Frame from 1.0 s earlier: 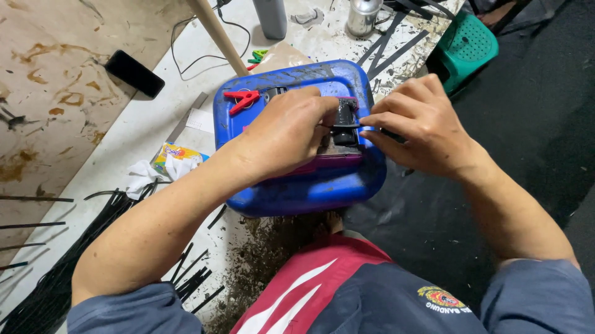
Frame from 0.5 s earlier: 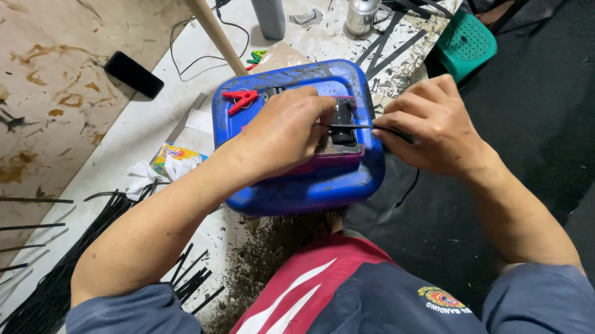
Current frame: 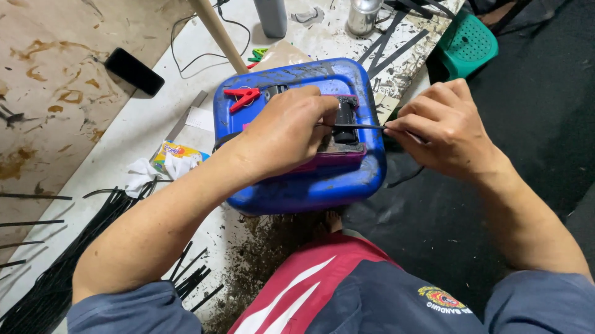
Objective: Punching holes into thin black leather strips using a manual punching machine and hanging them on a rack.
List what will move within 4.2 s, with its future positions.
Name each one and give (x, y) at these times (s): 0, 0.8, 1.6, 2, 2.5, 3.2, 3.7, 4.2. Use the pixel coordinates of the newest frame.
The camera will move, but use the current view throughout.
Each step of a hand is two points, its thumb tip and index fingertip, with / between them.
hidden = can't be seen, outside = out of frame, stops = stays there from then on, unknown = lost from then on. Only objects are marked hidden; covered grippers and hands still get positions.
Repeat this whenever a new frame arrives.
thin black leather strip: (361, 126) (351, 128) (357, 130) (351, 131) (353, 131) (349, 131) (352, 132) (356, 131)
right hand: (382, 128)/(395, 127) (361, 129)/(369, 124) (374, 130)/(386, 129) (361, 132)/(370, 125) (365, 133)/(375, 126) (359, 133)/(369, 127) (363, 136)/(371, 127) (372, 135)/(382, 128)

